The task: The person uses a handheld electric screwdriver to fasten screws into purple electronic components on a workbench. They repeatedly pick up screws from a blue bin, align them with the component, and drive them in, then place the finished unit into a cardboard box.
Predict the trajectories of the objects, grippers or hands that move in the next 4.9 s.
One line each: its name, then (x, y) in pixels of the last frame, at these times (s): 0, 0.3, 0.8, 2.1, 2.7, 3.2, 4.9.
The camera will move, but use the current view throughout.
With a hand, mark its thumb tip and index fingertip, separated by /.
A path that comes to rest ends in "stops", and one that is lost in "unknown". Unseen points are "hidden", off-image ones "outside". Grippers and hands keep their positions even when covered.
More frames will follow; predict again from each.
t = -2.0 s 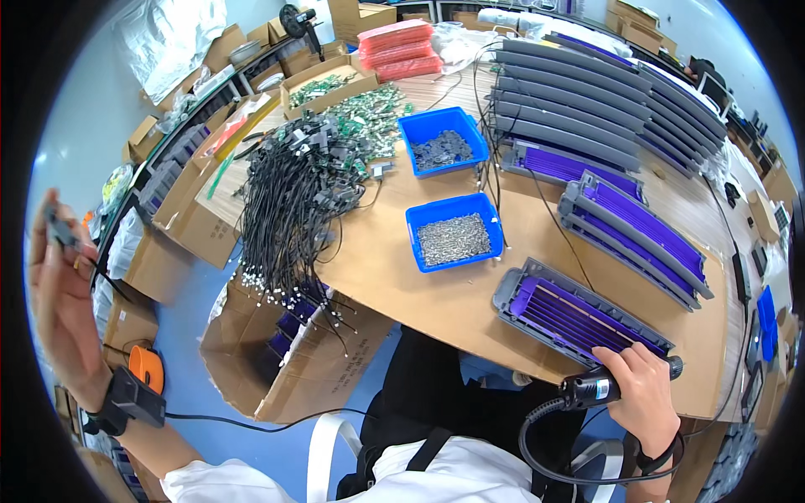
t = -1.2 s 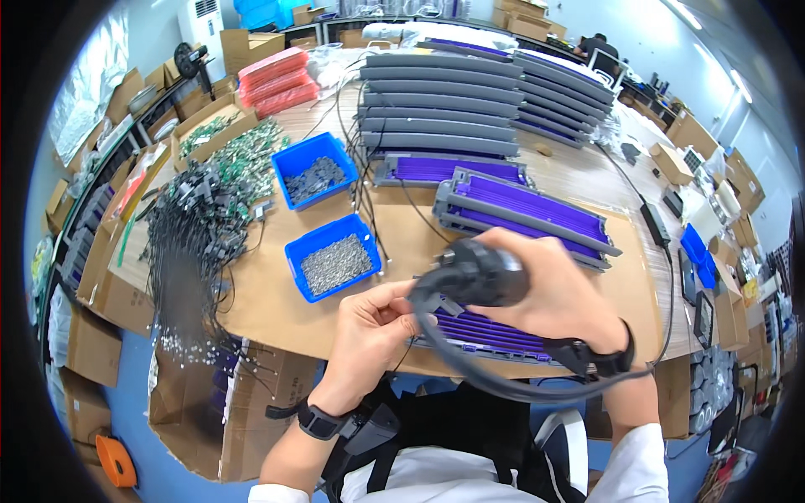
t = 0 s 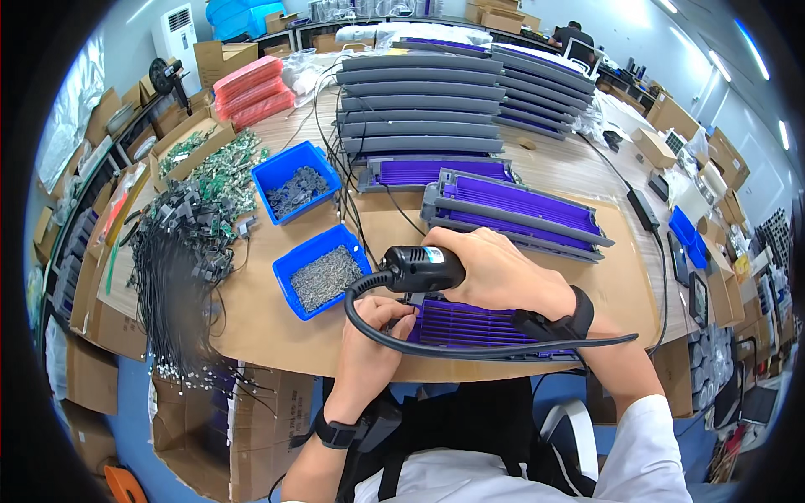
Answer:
black electric screwdriver: (438, 269) (428, 277) (422, 295) (423, 295) (364, 302) hidden hidden
purple and gray grille housing: (484, 326) (484, 326) (476, 340) (473, 338) (460, 347) (509, 331) hidden
small gray module with black cable: (414, 301) (412, 307) (407, 328) (405, 330) hidden hidden hidden
left hand: (407, 322)/(409, 311) (403, 335)/(407, 319) (407, 369)/(408, 344) (408, 345)/(398, 315) (352, 338)/(341, 311) (364, 333)/(358, 314) unknown
right hand: (447, 287)/(432, 252) (443, 293)/(425, 259) (436, 308)/(416, 282) (432, 311)/(421, 281) (390, 314)/(378, 292) (368, 312)/(360, 281) (375, 306)/(369, 281)

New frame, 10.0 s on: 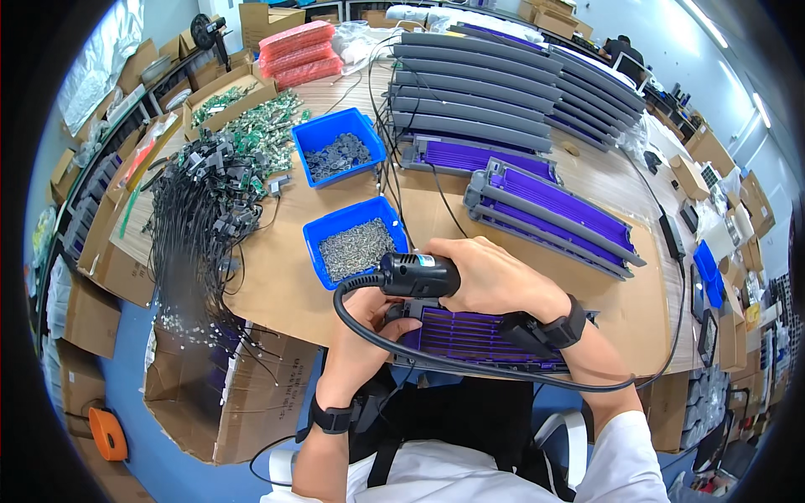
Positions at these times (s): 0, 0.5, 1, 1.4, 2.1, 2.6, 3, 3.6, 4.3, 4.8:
left hand: (412, 322)/(408, 299) (410, 326)/(412, 292) (410, 329)/(409, 296) (410, 327)/(408, 297) (411, 330)/(410, 299) (407, 327)/(407, 299) (404, 330)/(404, 302) stops

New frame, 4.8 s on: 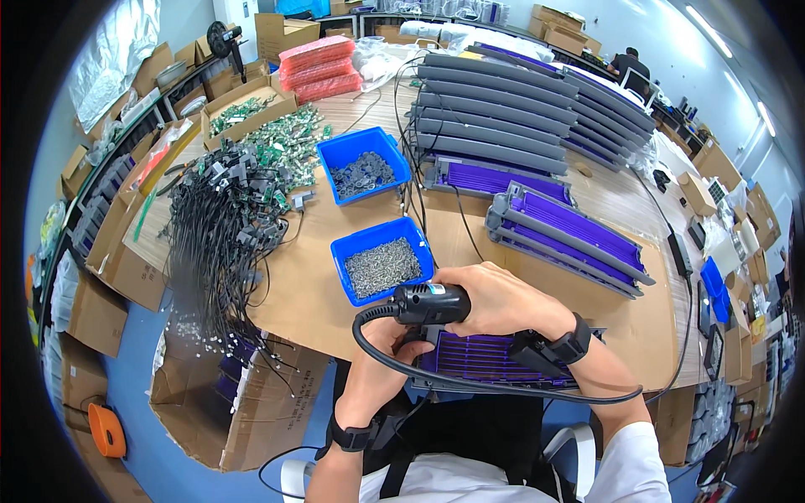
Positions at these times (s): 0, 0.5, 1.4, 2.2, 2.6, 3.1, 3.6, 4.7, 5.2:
black electric screwdriver: (441, 304) (544, 212) (493, 218) (506, 214) (505, 218) (508, 219) (510, 219) (524, 220) (561, 245)
left hand: (421, 347)/(424, 317) (426, 343)/(429, 318) (429, 347)/(427, 321) (429, 348)/(417, 295) (429, 349)/(416, 288) (428, 348)/(414, 287) (428, 348)/(414, 289) (428, 347)/(423, 301) (429, 342)/(426, 317)
right hand: (452, 325)/(438, 291) (479, 223)/(500, 169) (445, 219)/(465, 180) (459, 211)/(487, 171) (465, 216)/(492, 171) (472, 213)/(498, 169) (472, 215)/(501, 171) (462, 228)/(492, 176) (462, 287)/(492, 225)

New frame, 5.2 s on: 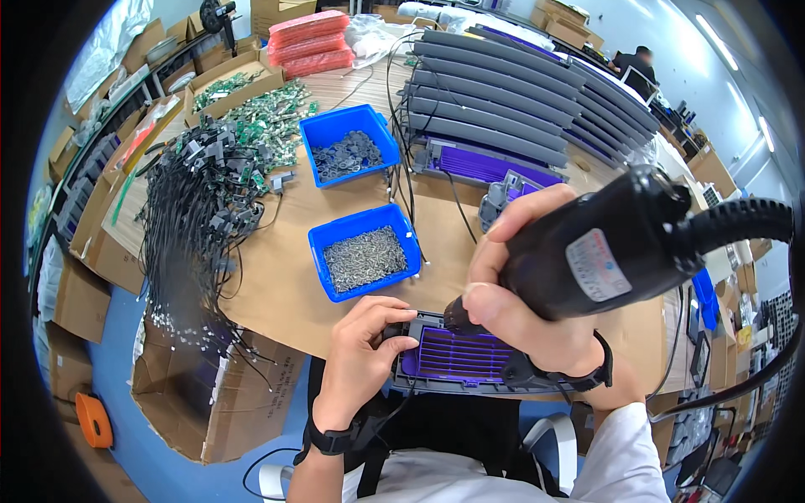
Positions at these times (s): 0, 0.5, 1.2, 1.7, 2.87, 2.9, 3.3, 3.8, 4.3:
black electric screwdriver: (576, 255) (554, 258) (537, 251) (555, 236) (487, 232) (493, 233) (540, 227) (539, 232) (536, 232)
right hand: (458, 295)/(498, 225) (442, 299)/(475, 233) (431, 314)/(460, 251) (458, 258)/(491, 199) (417, 246)/(444, 198) (421, 243)/(449, 196) (491, 221)/(520, 171) (488, 232)/(517, 178) (488, 233)/(505, 181)

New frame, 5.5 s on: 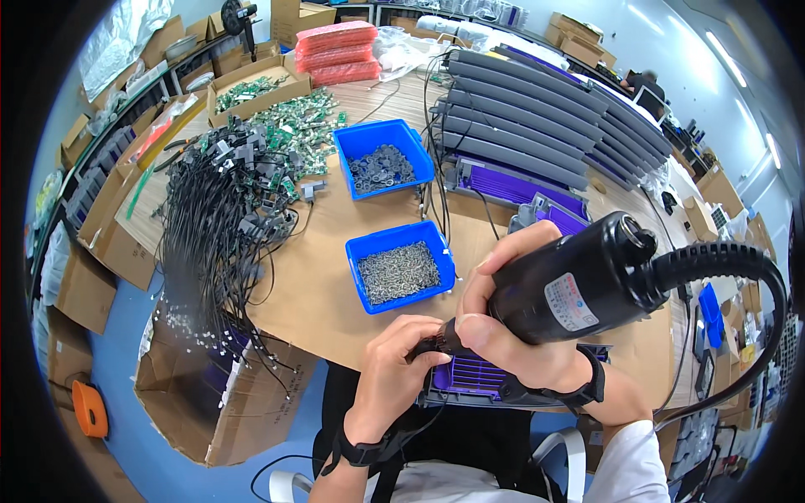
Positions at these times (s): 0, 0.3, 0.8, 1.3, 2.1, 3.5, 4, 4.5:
black electric screwdriver: (560, 287) (545, 280) (491, 284) (452, 227) hidden (464, 335) (556, 408) (556, 406)
purple and gray grille housing: (506, 375) (505, 376) (502, 382) (485, 362) (496, 344) (505, 379) (536, 391) (534, 390)
left hand: (445, 357)/(441, 330) (447, 355)/(441, 328) (434, 347)/(436, 333) (420, 341)/(421, 313) (396, 334)/(390, 312) (420, 351)/(416, 317) (430, 386)/(464, 368) (431, 386)/(460, 370)
right hand: (452, 327)/(486, 263) (442, 326)/(474, 263) (408, 348)/(430, 289) (454, 288)/(490, 226) (446, 330)/(438, 289) (490, 363)/(483, 320) (543, 401)/(547, 392) (539, 400)/(543, 392)

